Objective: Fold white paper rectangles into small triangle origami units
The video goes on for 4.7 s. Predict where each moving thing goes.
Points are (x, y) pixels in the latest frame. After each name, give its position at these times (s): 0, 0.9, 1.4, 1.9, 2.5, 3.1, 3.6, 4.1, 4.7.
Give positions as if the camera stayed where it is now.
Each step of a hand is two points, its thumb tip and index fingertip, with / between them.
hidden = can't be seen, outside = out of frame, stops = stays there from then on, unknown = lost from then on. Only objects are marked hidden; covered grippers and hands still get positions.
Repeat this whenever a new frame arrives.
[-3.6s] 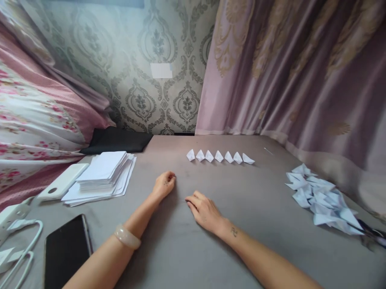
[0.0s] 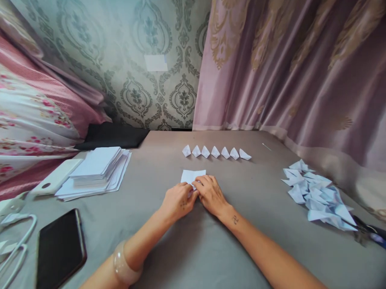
left hand: (196, 193)/(194, 195) (179, 195)/(185, 197) (181, 186)/(177, 195) (180, 184)/(177, 193) (179, 182)/(176, 193) (180, 182)/(177, 192) (180, 183)/(176, 192) (179, 182)/(177, 186) (180, 188)/(184, 185)
right hand: (199, 189)/(190, 184) (204, 195)/(193, 192) (199, 183)/(201, 192) (200, 181)/(203, 190) (200, 180)/(203, 187) (199, 181)/(203, 186) (199, 180)/(203, 186) (200, 180)/(203, 182) (192, 195)/(187, 185)

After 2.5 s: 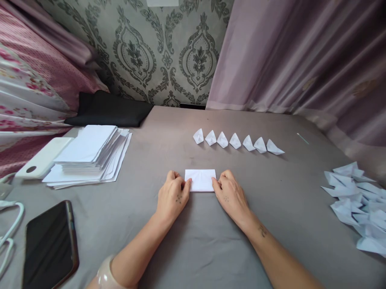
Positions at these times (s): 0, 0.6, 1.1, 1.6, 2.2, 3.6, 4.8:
white paper sheet: (200, 180) (200, 180) (200, 180) (201, 180) (201, 182) (204, 175) (204, 191)
left hand: (189, 180)/(184, 191) (189, 180)/(185, 190) (189, 180)/(184, 190) (189, 180)/(185, 183) (189, 187)/(194, 182) (199, 186)/(200, 186) (190, 197)/(197, 196)
right hand: (214, 179)/(217, 187) (214, 179)/(217, 185) (214, 178)/(217, 185) (214, 178)/(218, 181) (205, 201)/(199, 186) (226, 183)/(223, 172) (224, 200)/(208, 195)

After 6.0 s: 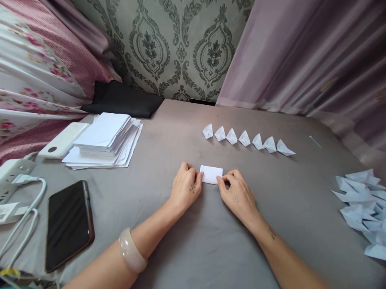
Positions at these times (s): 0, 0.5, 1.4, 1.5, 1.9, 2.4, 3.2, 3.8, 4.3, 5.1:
white paper sheet: (211, 174) (211, 175) (210, 175) (210, 175) (210, 176) (210, 178) (213, 179) (202, 172) (206, 173) (202, 170)
left hand: (201, 173)/(198, 181) (201, 173)/(198, 180) (200, 173)/(197, 180) (200, 173)/(197, 176) (202, 175)/(206, 176) (198, 180)/(204, 175) (202, 185)/(201, 177) (192, 186)/(198, 180) (199, 185)/(211, 177) (195, 182)/(199, 184)
right hand: (219, 178)/(222, 184) (219, 179)/(222, 186) (217, 179)/(224, 186) (218, 179)/(224, 184) (218, 186)/(208, 183) (201, 198)/(203, 181) (218, 188)/(223, 184) (210, 182)/(204, 181) (209, 185)/(204, 180) (215, 183)/(211, 182)

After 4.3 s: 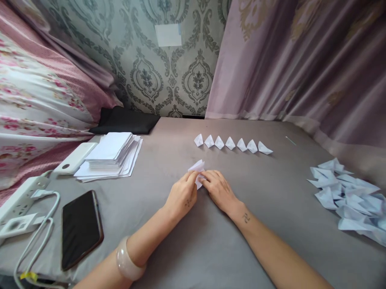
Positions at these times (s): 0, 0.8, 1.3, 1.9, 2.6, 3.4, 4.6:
left hand: (192, 182)/(201, 174) (189, 182)/(193, 183) (190, 179)/(191, 179) (190, 178)/(191, 179) (188, 177)/(189, 175) (190, 177)/(196, 176) (193, 184)/(194, 181)
right hand: (201, 183)/(197, 180) (206, 180)/(203, 181) (205, 177)/(205, 180) (205, 177)/(206, 180) (205, 177)/(207, 180) (192, 190)/(190, 182) (203, 177)/(197, 178)

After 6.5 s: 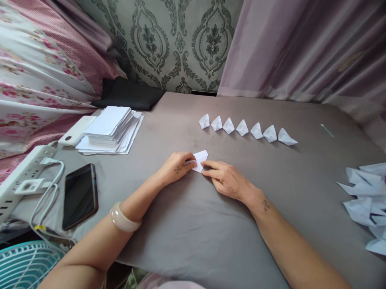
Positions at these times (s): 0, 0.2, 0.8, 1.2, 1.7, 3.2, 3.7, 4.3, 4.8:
left hand: (195, 164)/(196, 164) (195, 164)/(196, 165) (193, 162)/(190, 164) (191, 161)/(189, 164) (192, 161)/(189, 163) (184, 162)/(186, 156) (197, 172)/(200, 175) (196, 170)/(198, 172) (198, 171)/(197, 160)
right hand: (214, 174)/(200, 176) (216, 173)/(199, 171) (213, 175)/(197, 175) (211, 175)/(198, 174) (209, 175)/(197, 177) (196, 189)/(192, 183) (205, 168)/(206, 167) (208, 166)/(202, 159) (206, 167)/(202, 166)

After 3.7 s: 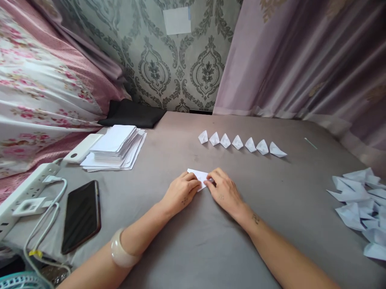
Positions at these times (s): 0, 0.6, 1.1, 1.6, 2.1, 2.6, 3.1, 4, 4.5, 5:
left hand: (200, 185)/(203, 188) (198, 183)/(200, 185) (200, 184)/(199, 174) (197, 177)/(196, 177) (190, 179)/(197, 179) (190, 189)/(193, 186) (194, 177)/(190, 180) (196, 177)/(196, 174) (194, 180)/(193, 183) (193, 179)/(191, 180)
right hand: (207, 181)/(207, 180) (209, 179)/(203, 172) (207, 179)/(204, 179) (207, 180)/(202, 179) (208, 185)/(202, 183) (197, 188)/(197, 180) (207, 180)/(208, 185) (213, 179)/(209, 177) (214, 182)/(208, 184) (213, 179)/(214, 183)

